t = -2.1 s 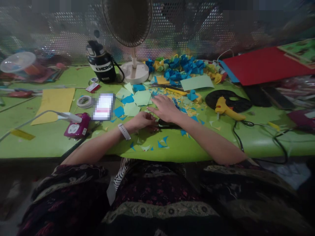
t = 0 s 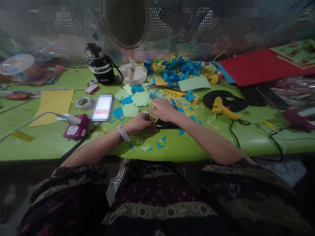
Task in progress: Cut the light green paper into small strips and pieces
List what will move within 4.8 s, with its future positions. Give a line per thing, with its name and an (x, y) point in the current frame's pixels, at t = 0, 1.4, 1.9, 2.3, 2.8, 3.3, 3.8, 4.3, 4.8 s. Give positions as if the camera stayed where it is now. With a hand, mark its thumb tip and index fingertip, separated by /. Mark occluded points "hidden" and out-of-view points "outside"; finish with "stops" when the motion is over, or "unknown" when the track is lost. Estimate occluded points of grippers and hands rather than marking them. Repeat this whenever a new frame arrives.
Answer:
black stapler: (168, 125) (166, 125) (166, 124) (167, 123) (168, 122) (168, 122) (171, 121) (187, 107) (201, 106)
small folded light green paper: (155, 119) hidden hidden hidden hidden (156, 122) (157, 121) (160, 118) (158, 112)
left hand: (157, 124)/(153, 123) (185, 114)/(177, 118) (186, 117)/(173, 119) (184, 116)/(177, 116) (150, 120)/(154, 116) (152, 122)/(155, 121) (157, 125)/(158, 118) (156, 118)/(153, 118) (155, 111)/(150, 112)

